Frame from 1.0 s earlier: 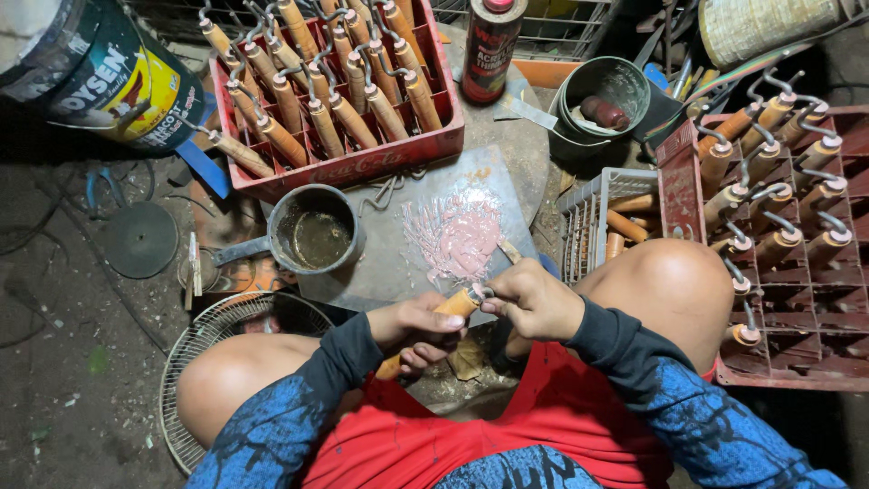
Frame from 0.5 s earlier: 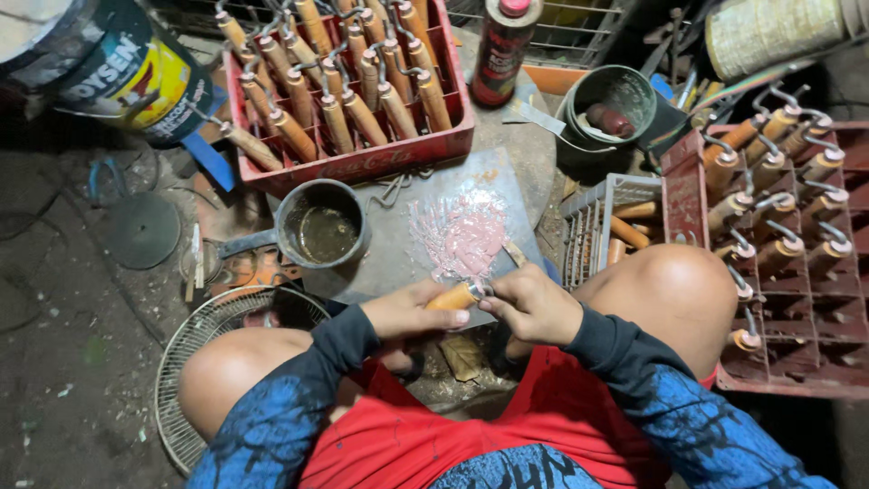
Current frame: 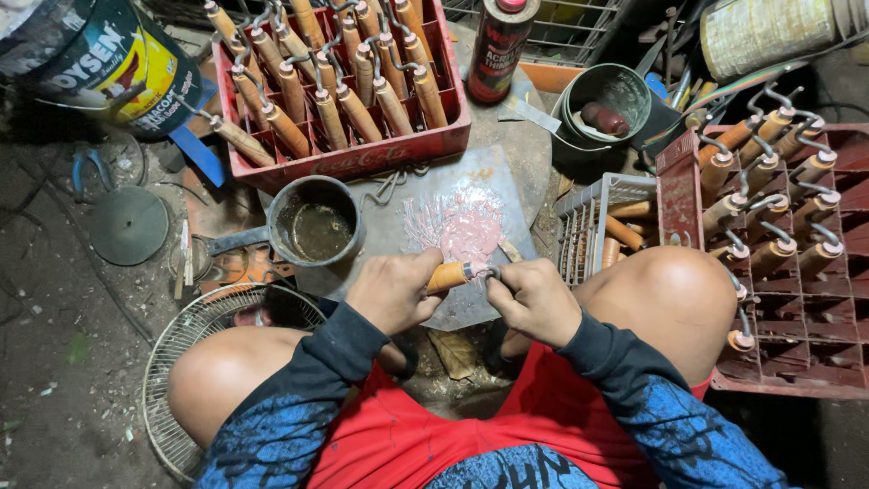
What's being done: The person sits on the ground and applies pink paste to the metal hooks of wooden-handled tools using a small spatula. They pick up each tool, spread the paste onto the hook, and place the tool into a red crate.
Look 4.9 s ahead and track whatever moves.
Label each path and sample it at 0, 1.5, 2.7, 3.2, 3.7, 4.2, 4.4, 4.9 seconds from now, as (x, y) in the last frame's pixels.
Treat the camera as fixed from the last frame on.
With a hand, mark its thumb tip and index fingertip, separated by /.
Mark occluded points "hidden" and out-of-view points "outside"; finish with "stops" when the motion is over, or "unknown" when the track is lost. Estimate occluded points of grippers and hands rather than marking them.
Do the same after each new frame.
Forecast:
wooden tool handle: (440, 277) (424, 269) (436, 292) (447, 311) (450, 331) (454, 305) (449, 294) (443, 289)
metal hook: (485, 272) (499, 253) (491, 275) (486, 298) (484, 317) (488, 298) (488, 289) (493, 280)
left hand: (440, 298)/(432, 269) (421, 288)/(422, 254) (445, 313)/(448, 283) (462, 330)/(462, 318) (469, 362)/(452, 367) (460, 328)/(464, 303) (450, 322)/(458, 290) (443, 310)/(446, 276)
right hand: (491, 284)/(508, 292) (522, 265)/(538, 283) (501, 290)/(518, 297) (487, 313)/(503, 315) (488, 332)/(489, 327) (487, 312)/(492, 313) (491, 300)/(505, 304) (505, 293)/(514, 302)

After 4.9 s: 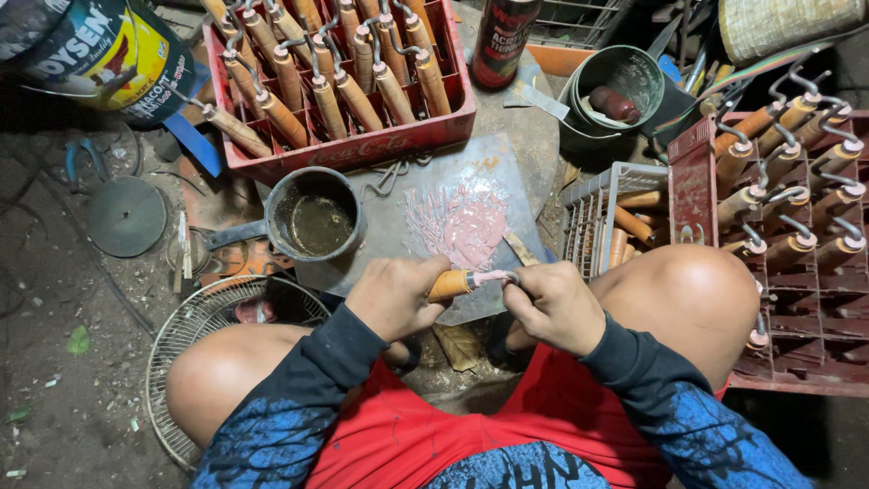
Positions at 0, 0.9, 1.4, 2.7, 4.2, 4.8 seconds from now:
wooden tool handle: (445, 284) (455, 270) (452, 272) (452, 300) (438, 274) (427, 270)
metal hook: (498, 276) (506, 261) (502, 266) (491, 283) (504, 259) (512, 251)
left hand: (445, 306)/(449, 271) (452, 295)/(455, 254) (453, 294)/(460, 253) (474, 319)/(479, 300) (429, 296)/(424, 270) (425, 292)/(421, 261)
right hand: (511, 289)/(519, 299) (514, 277)/(527, 291) (511, 281)/(520, 283) (500, 297)/(510, 300) (533, 275)/(531, 278) (545, 267)/(545, 278)

